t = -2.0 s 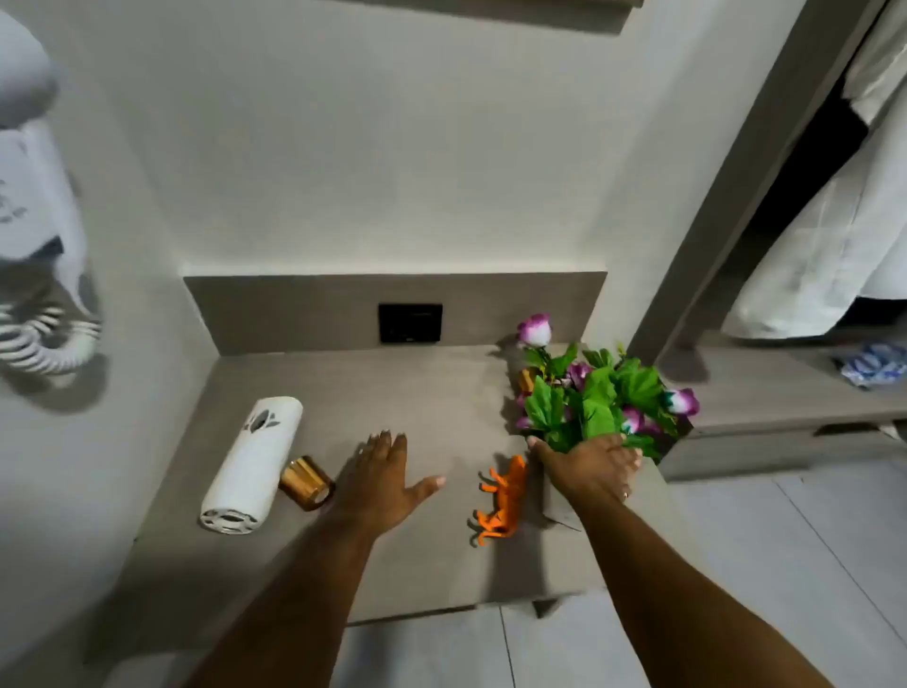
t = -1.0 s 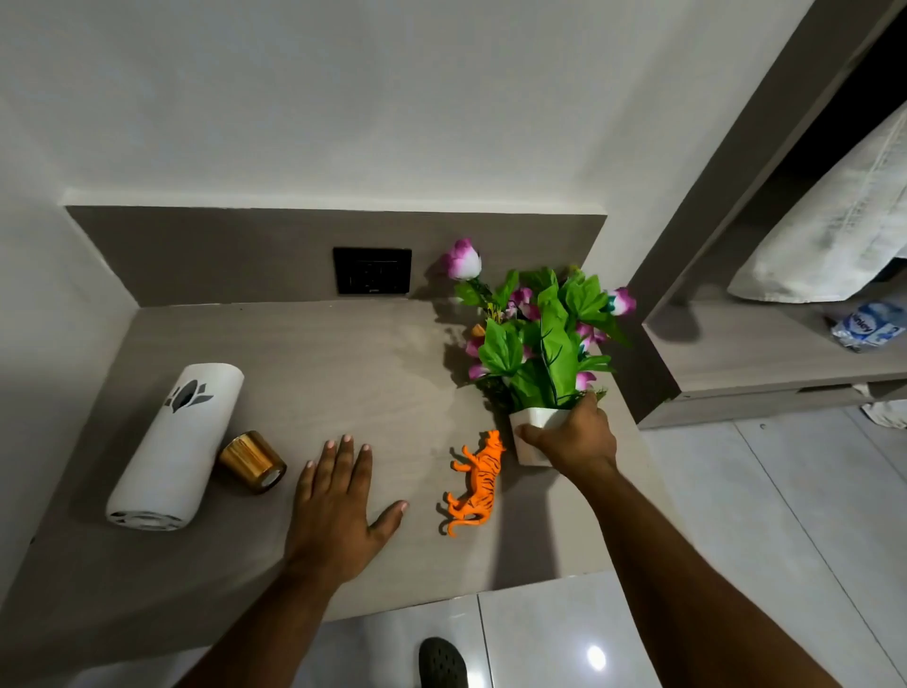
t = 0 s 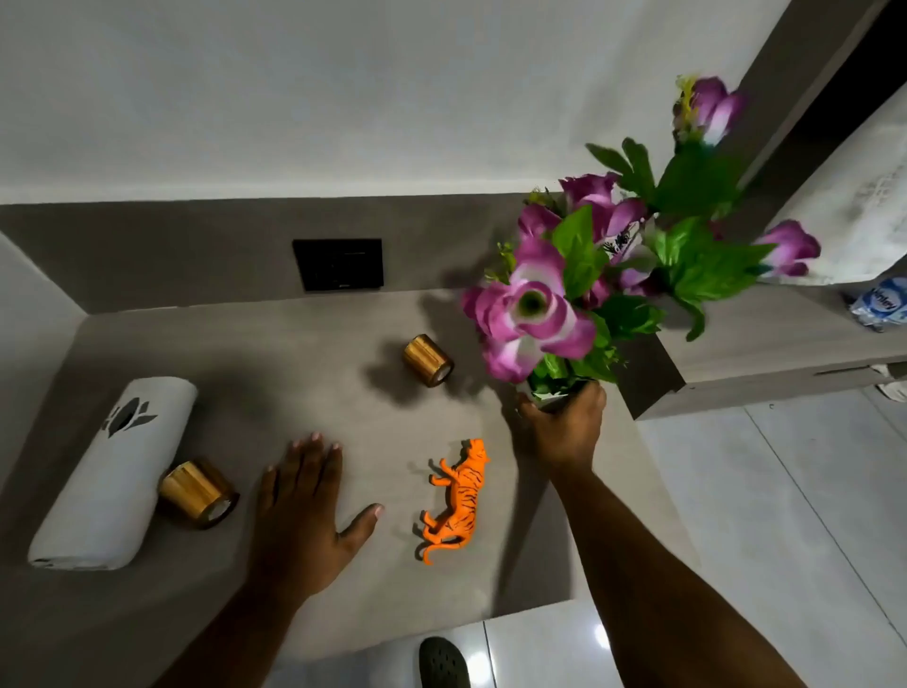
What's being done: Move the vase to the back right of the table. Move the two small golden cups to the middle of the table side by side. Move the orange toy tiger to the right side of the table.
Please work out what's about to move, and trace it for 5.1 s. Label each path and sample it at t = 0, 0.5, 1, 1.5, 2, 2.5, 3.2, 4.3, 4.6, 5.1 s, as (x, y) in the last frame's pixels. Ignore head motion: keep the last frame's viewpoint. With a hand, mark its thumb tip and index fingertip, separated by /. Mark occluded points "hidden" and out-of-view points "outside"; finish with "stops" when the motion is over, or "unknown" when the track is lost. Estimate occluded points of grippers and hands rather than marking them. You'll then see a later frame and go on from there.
white vase with purple flowers: (581, 305) (564, 247) (551, 240) stops
small golden candle cup: (198, 492) (198, 492) (198, 492) (244, 424) (286, 362) (297, 322) stops
small golden candle cup: (427, 360) (427, 360) (427, 360) (361, 363) (378, 331) (385, 304) (393, 318) stops
orange toy tiger: (459, 499) (459, 499) (459, 499) (459, 499) (459, 499) (459, 499) (458, 510) (459, 399) (450, 381) (462, 365)
left hand: (374, 506)/(334, 459) (380, 475)/(337, 426) (379, 477)/(335, 430) (246, 459)/(199, 453) (308, 365)/(276, 366) (327, 332)/(290, 317) (342, 466)/(302, 416) (331, 491)/(296, 441) (332, 483)/(298, 438) (332, 470)/(297, 423)
right hand: (517, 398)/(573, 375) (508, 335)/(589, 312) (495, 347)/(556, 339) (384, 372)/(398, 355) (379, 346)/(400, 336) (380, 328)/(394, 306) (438, 466)/(463, 489) (453, 413)/(465, 399) (456, 378)/(448, 368) (455, 352)/(467, 348)

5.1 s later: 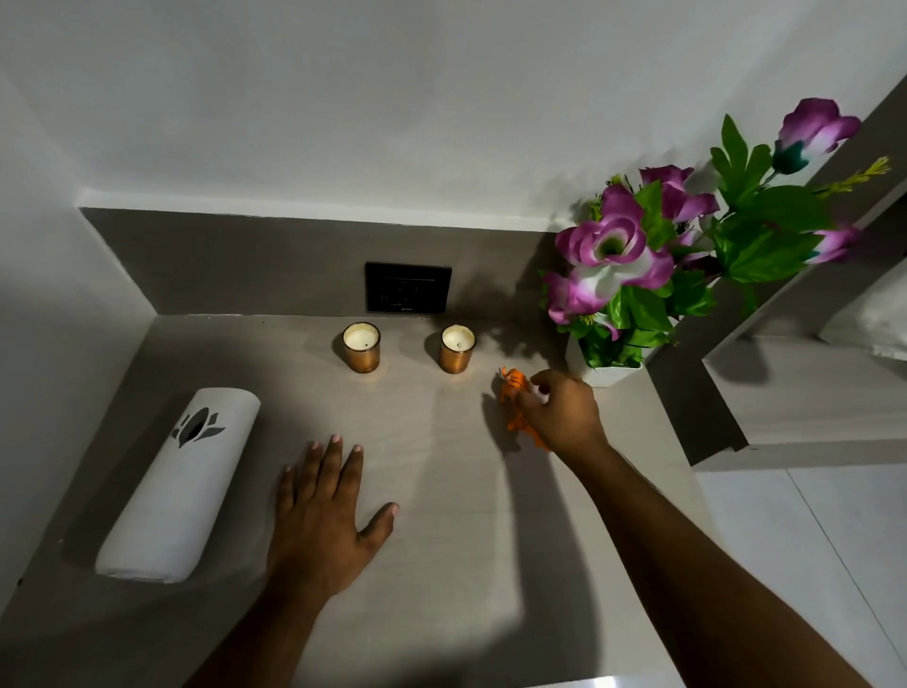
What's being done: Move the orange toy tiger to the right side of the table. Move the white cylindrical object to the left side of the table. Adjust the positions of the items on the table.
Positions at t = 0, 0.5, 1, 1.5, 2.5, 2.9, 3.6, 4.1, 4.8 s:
white vase with purple flowers: (628, 284) (628, 284) (628, 284) (628, 284) (628, 284) (628, 284) (623, 268) stops
orange toy tiger: (522, 403) (531, 397) (528, 395) (528, 395) (528, 395) (528, 395) (528, 395) (528, 395) (539, 352)
white cylindrical air freshener: (180, 484) (180, 484) (180, 484) (190, 472) (114, 366) (126, 368) stops
left hand: (390, 502)/(354, 447) (390, 503)/(354, 447) (317, 438)/(282, 399) (242, 456)/(214, 442) (223, 427)/(132, 410) (389, 498)/(353, 439) (388, 492)/(352, 449) (390, 491)/(352, 451) (393, 486)/(354, 448)
right hand: (520, 390)/(530, 386) (533, 365)/(548, 381) (408, 511)/(444, 453) (385, 496)/(425, 433) (381, 483)/(420, 423) (527, 482)/(548, 464) (574, 340)/(612, 340) (558, 347)/(594, 352) (528, 350)/(534, 359)

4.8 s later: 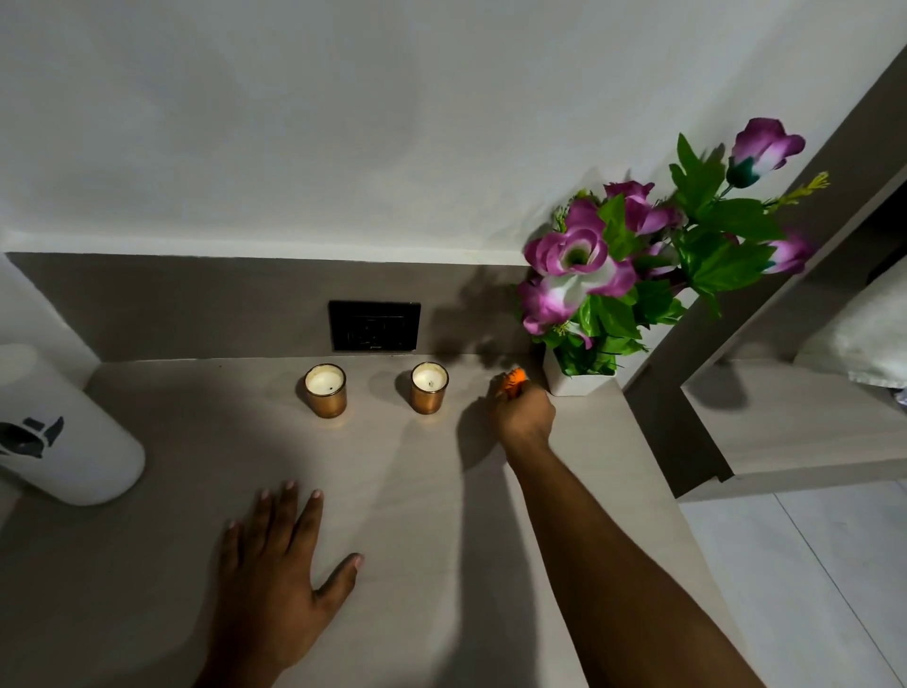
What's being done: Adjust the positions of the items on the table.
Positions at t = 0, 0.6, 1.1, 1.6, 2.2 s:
small golden candle cup: (326, 390) (325, 387) (328, 358) stops
small golden candle cup: (428, 387) (429, 383) (424, 360) stops
white cylindrical air freshener: (59, 433) (59, 433) (59, 433) (59, 433) (59, 358)
left hand: (357, 550)/(316, 504) (341, 405)/(291, 384) (350, 371)/(318, 358) (202, 504)/(84, 506) (153, 397)/(64, 399)
right hand: (503, 387)/(510, 395) (404, 386)/(448, 369) (401, 371)/(440, 350) (359, 502)/(405, 436) (356, 498)/(404, 431)

